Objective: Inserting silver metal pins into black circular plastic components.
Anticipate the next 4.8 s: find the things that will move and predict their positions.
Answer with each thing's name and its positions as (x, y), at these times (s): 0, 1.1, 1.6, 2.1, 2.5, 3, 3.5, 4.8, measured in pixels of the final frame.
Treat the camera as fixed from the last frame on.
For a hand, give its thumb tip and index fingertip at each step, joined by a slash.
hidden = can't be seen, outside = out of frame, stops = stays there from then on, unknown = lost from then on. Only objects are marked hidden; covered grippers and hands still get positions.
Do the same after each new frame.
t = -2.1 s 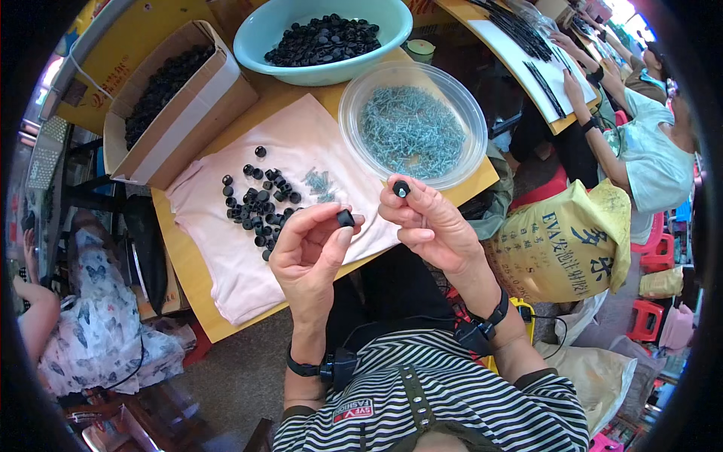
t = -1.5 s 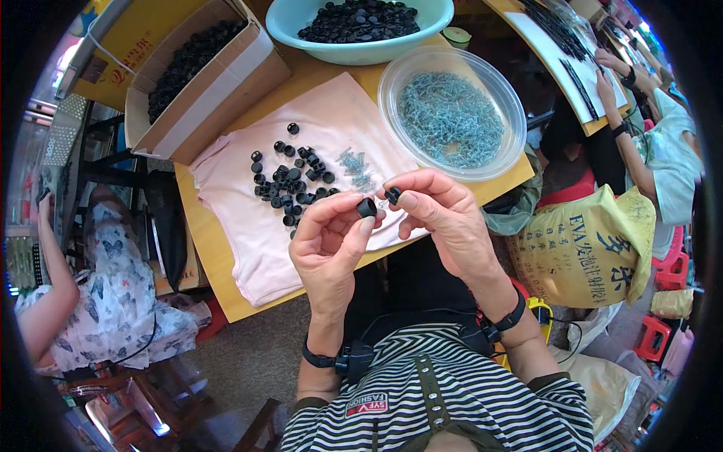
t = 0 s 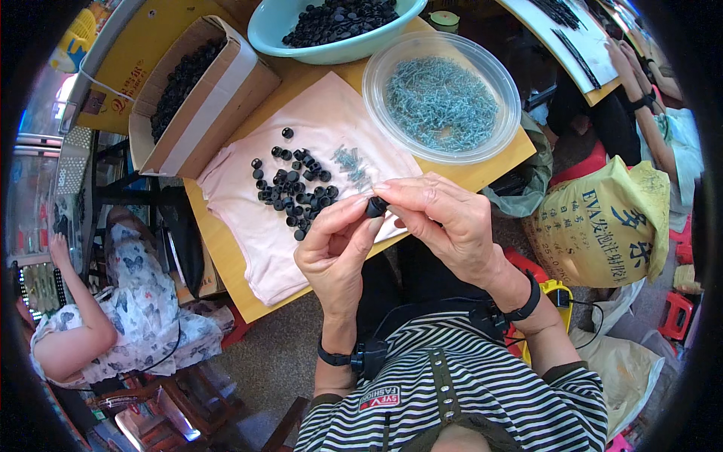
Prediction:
black round plastic cap: (374, 208) (367, 206) (378, 209) (374, 196) (338, 15) hidden hidden hidden
black plastic insert with metal pin: (382, 203) (373, 202) (380, 206) (375, 191) (337, 13) hidden hidden hidden
left hand: (374, 224)/(358, 203) (372, 223)/(354, 202) (379, 225)/(366, 211) (377, 223)/(361, 197) (251, 229)/(252, 215) (277, 219)/(271, 209) (277, 218)/(273, 210) (355, 158)/(348, 149)
right hand: (399, 215)/(388, 189) (388, 218)/(376, 189) (390, 216)/(383, 193) (380, 208)/(375, 186) (340, 30)/(342, 12) (319, 142)/(314, 136) (322, 150)/(316, 140) (406, 204)/(396, 190)

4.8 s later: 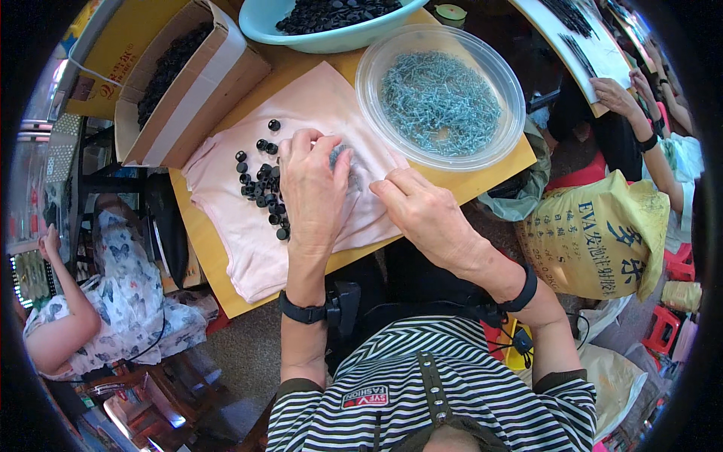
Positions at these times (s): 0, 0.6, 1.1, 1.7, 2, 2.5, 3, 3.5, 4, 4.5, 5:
black circular plastic insert: hidden hidden hidden (378, 198) (377, 199) (388, 181) (367, 207) (358, 210) (358, 216) (359, 217) (368, 203)
silver metal pin: hidden hidden hidden hidden hidden (352, 187) (355, 212) (348, 214) (352, 220) (352, 224) (366, 209)
left hand: (345, 155)/(338, 145) (342, 163)/(337, 157) (339, 164)/(332, 162) (336, 158)/(334, 147) (349, 138)/(343, 127) (343, 190)/(336, 178) (350, 224)/(339, 210) (346, 224)/(336, 212) (347, 230)/(340, 221) (350, 229)/(342, 216) (277, 158)/(270, 149)
right hand: (396, 207)/(386, 192) (396, 211)/(390, 200) (395, 209)/(389, 200) (396, 206)/(384, 192) (398, 209)/(385, 195) (405, 185)/(383, 173) (386, 206)/(359, 200) (377, 210)/(353, 202) (372, 214)/(355, 213) (373, 222)/(362, 209) (378, 209)/(370, 198)

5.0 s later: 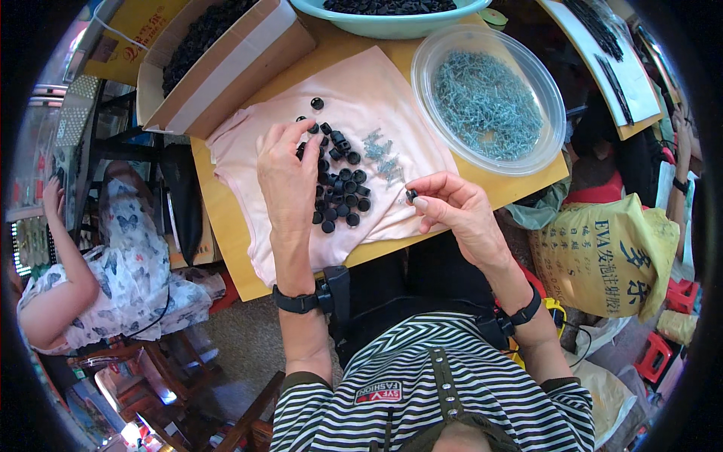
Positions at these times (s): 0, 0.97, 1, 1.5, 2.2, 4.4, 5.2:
black circular plastic insert: (411, 195) (424, 202) (424, 205) (471, 202) (434, 226) (410, 219) (421, 222)
silver metal pin: (408, 201) (419, 208) (419, 211) (467, 207) (421, 230) hidden hidden
black round plastic cap: (302, 150) (379, 209) (381, 212) (403, 242) (393, 229) (403, 224) (418, 225)
left hand: (317, 137)/(310, 128) (377, 221)/(370, 193) (378, 224)/(371, 195) (403, 253)/(396, 234) (393, 244)/(381, 217) (401, 242)/(388, 220) (412, 241)/(402, 221)
right hand: (421, 202)/(412, 190) (438, 211)/(423, 192) (440, 213)/(425, 193) (491, 204)/(460, 184) (451, 232)/(433, 210) (425, 239)/(420, 210) (429, 231)/(435, 218)

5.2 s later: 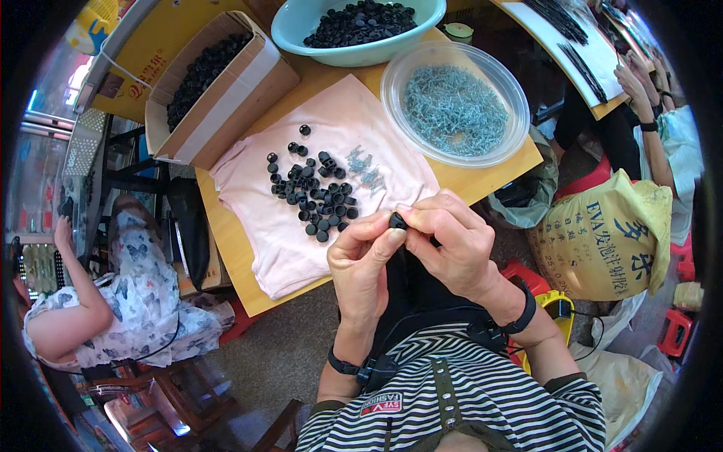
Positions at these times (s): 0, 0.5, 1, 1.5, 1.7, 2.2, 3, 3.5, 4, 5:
black circular plastic insert: (399, 219) (402, 184) hidden hidden hidden hidden hidden hidden hidden hidden
black round plastic cap: (396, 223) (400, 186) hidden hidden hidden hidden hidden hidden hidden hidden
black circular plastic insert: hidden hidden hidden (312, 164) (319, 143) (351, 160) (401, 190) (391, 176) (388, 179) (394, 191)
silver metal pin: hidden hidden hidden hidden hidden hidden (350, 141) (359, 156) (378, 182) (390, 196)
left hand: (394, 238)/(382, 221) (361, 225)/(347, 202) (290, 225)/(284, 216) (295, 223)/(288, 214) (289, 221)/(283, 211) (350, 155)/(346, 151) (348, 146)/(345, 144) (349, 163)/(350, 150) (375, 194)/(358, 165) (334, 192)/(330, 178)
right hand: (408, 227)/(408, 212) (403, 191)/(403, 168) (356, 59)/(357, 41) (321, 162)/(319, 160) (333, 150)/(328, 139) (420, 198)/(415, 190) (416, 199)/(412, 189) (400, 181)/(392, 169) (404, 175)/(383, 173) (407, 189)/(397, 186)

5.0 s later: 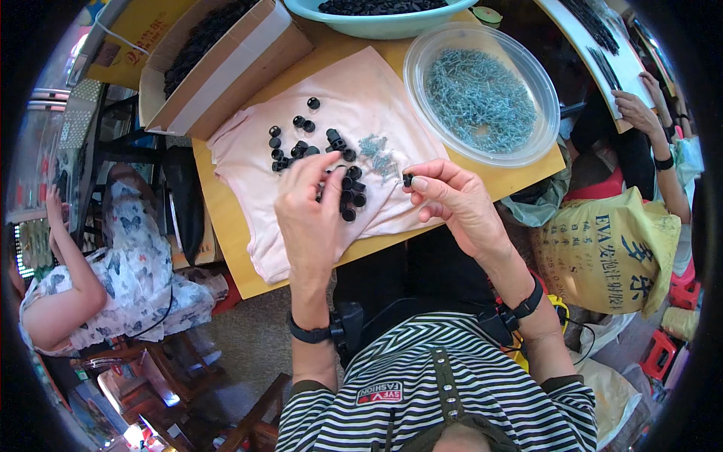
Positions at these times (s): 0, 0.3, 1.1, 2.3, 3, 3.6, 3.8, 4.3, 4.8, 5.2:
black circular plastic insert: (408, 180) (397, 183) (419, 187) (435, 203) (409, 213) (409, 210) (408, 210) (414, 207) (413, 199) (408, 196)
silver metal pin: (403, 184) (390, 185) (415, 191) (422, 210) hidden hidden hidden hidden hidden hidden
black round plastic cap: hidden (317, 166) (378, 196) (399, 220) (390, 218) (397, 212) (398, 211) (404, 209) (405, 204) (404, 202)
left hand: (341, 174)/(338, 158) (330, 162)/(322, 147) (380, 214)/(366, 184) (396, 237)/(385, 209) (388, 235)/(373, 206) (393, 228)/(380, 200) (392, 227)/(381, 200) (399, 227)/(390, 201) (400, 223)/(388, 195) (399, 220)/(387, 196)
right hand: (423, 180)/(411, 174) (412, 183)/(400, 177) (438, 185)/(411, 178) (460, 201)/(434, 196) (422, 226)/(419, 201) (422, 223)/(421, 200) (423, 223)/(422, 200) (426, 216)/(424, 195) (425, 209)/(421, 189) (424, 204)/(420, 187)

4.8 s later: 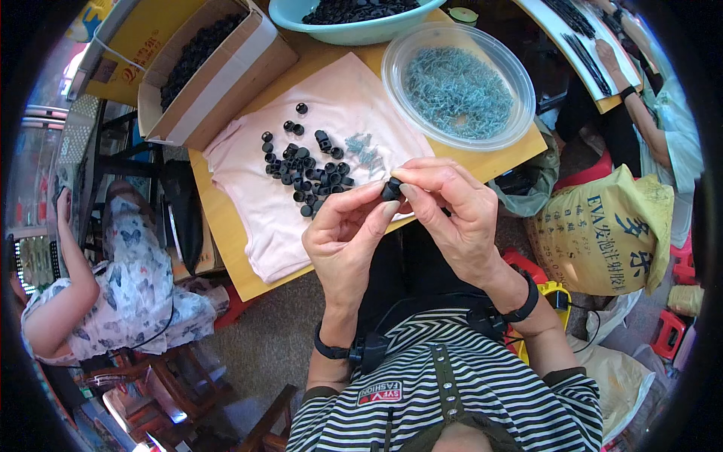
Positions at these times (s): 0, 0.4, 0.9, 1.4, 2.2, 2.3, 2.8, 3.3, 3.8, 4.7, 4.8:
black circular plastic insert: (395, 184) (392, 183) (388, 181) (389, 182) (380, 186) (379, 187) (361, 189) (382, 205) (398, 221) hidden hidden
black round plastic cap: (390, 191) (388, 188) (385, 187) (387, 188) (377, 190) (377, 191) (359, 191) (378, 209) (395, 224) hidden hidden
left hand: (387, 209)/(373, 184) (386, 206)/(372, 186) (385, 203)/(373, 186) (385, 205)/(374, 190) (376, 204)/(367, 190) (373, 206)/(364, 192) (351, 206)/(349, 188) (370, 225)/(355, 200) (394, 237)/(382, 212) (374, 205)/(384, 224) (360, 199)/(382, 217)
right hand: (408, 193)/(402, 173) (407, 188)/(401, 172) (400, 202)/(396, 171) (398, 196)/(397, 174) (394, 198)/(394, 177) (394, 200)/(392, 178) (386, 210)/(381, 184) (402, 217)/(391, 197) (417, 229)/(406, 212) (385, 225)/(387, 214) (385, 221)/(384, 210)

